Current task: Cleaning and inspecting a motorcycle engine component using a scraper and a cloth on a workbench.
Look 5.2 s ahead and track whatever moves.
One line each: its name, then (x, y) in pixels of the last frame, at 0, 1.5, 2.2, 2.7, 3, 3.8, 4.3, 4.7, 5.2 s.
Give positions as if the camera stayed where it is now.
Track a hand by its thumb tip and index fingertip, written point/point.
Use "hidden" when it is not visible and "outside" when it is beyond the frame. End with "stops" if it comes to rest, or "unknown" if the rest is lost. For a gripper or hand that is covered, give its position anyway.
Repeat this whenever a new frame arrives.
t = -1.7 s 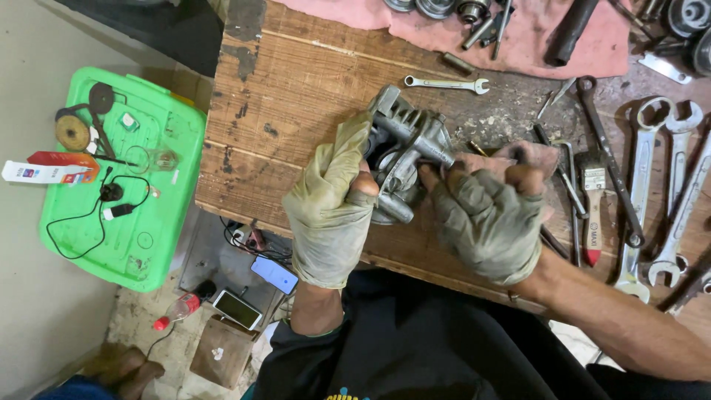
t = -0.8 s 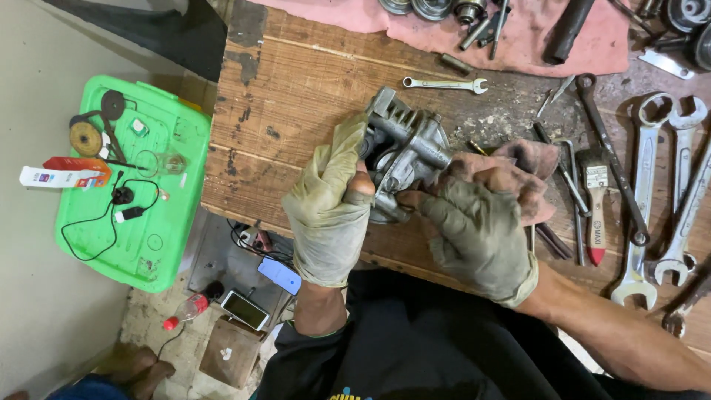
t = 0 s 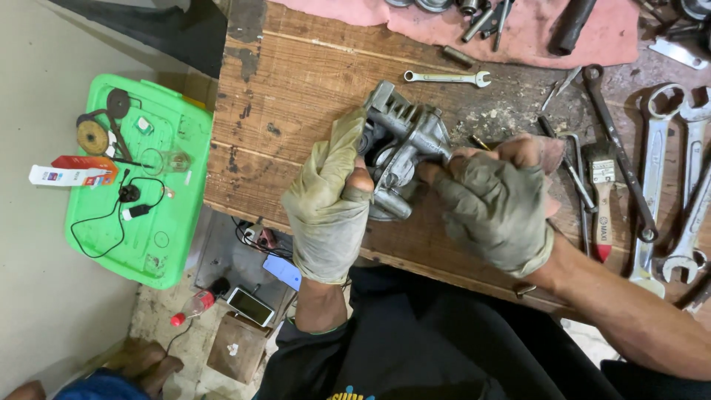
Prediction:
small dark abrasive scraper piece: (429, 162) (429, 196) (436, 164) (442, 137) (421, 160) (424, 167) (410, 185) (418, 156) (420, 149)
left hand: (368, 160)/(358, 123) (369, 156)/(357, 145) (373, 148)/(365, 142) (365, 157)/(358, 124) (365, 158)/(360, 126) (367, 157)/(360, 125) (365, 160)/(358, 128) (367, 164)/(355, 129) (372, 177)/(355, 130)
right hand: (450, 181)/(430, 167) (434, 220)/(421, 184) (441, 191)/(428, 160) (437, 162)/(439, 144) (428, 190)/(407, 160) (430, 191)/(410, 166) (409, 202)/(402, 194) (426, 188)/(408, 168) (434, 180)/(411, 171)

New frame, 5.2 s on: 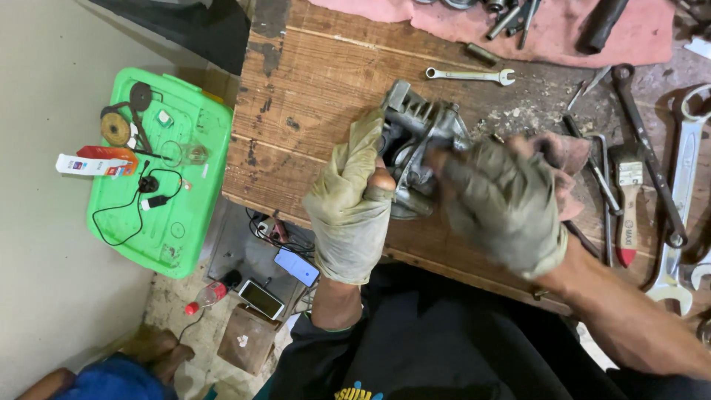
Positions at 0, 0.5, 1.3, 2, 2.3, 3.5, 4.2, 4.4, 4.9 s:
small dark abrasive scraper piece: (441, 146) (444, 141) (468, 160) (463, 122) (476, 114) (448, 160) (439, 186) (427, 192) (438, 196)
left hand: (393, 171)/(377, 124) (392, 178)/(374, 124) (393, 169)/(371, 124) (392, 170)/(374, 120) (386, 159)/(373, 121) (391, 167)/(372, 122) (392, 152)/(378, 141) stops
right hand: (453, 177)/(431, 166) (450, 177)/(433, 162) (472, 173)/(469, 161) (476, 140)/(458, 130) (470, 123)/(496, 153) (447, 183)/(442, 159) (446, 192)/(441, 177) (430, 200)/(425, 186) (440, 202)/(435, 181)

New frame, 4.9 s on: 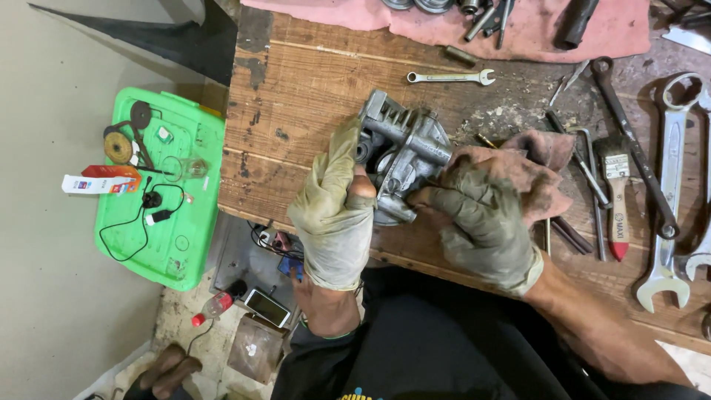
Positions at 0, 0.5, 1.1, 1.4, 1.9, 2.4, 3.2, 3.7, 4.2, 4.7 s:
small dark abrasive scraper piece: (420, 201) (413, 200) (441, 173) (438, 180) (396, 204) (421, 205) (416, 201) (400, 201) (426, 202) (422, 204)
left hand: (370, 160)/(360, 149) (368, 164)/(356, 143) (370, 158)/(360, 143) (375, 162)/(364, 147) (371, 158)/(362, 147) (371, 159)/(365, 151) (371, 174)/(352, 132) stops
right hand: (423, 206)/(416, 187) (432, 206)/(417, 192) (447, 190)/(435, 176) (440, 210)/(422, 181) (409, 214)/(398, 197) (426, 213)/(414, 196) (420, 206)/(412, 198) (402, 214)/(396, 207) (428, 216)/(419, 203) (429, 200)/(420, 193)

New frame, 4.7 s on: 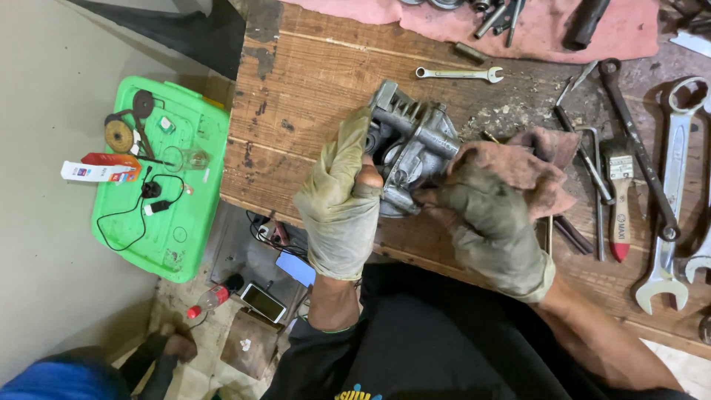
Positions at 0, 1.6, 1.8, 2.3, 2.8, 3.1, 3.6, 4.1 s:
small dark abrasive scraper piece: (425, 197) (456, 89) (438, 119) (396, 190) (402, 224) (404, 230) (424, 194) (389, 212)
left hand: (378, 161)/(359, 122) (374, 165)/(355, 123) (376, 166)/(357, 120) (371, 164)/(359, 121) (375, 154)/(371, 144) (375, 156)/(371, 144) (369, 165)/(358, 125) (377, 151)/(368, 142)
right hand: (433, 193)/(424, 185) (451, 117)/(454, 123) (436, 167)/(424, 125) (417, 213)/(395, 199) (465, 212)/(465, 230) (432, 239)/(438, 249) (424, 208)/(418, 196) (424, 255)/(420, 236)

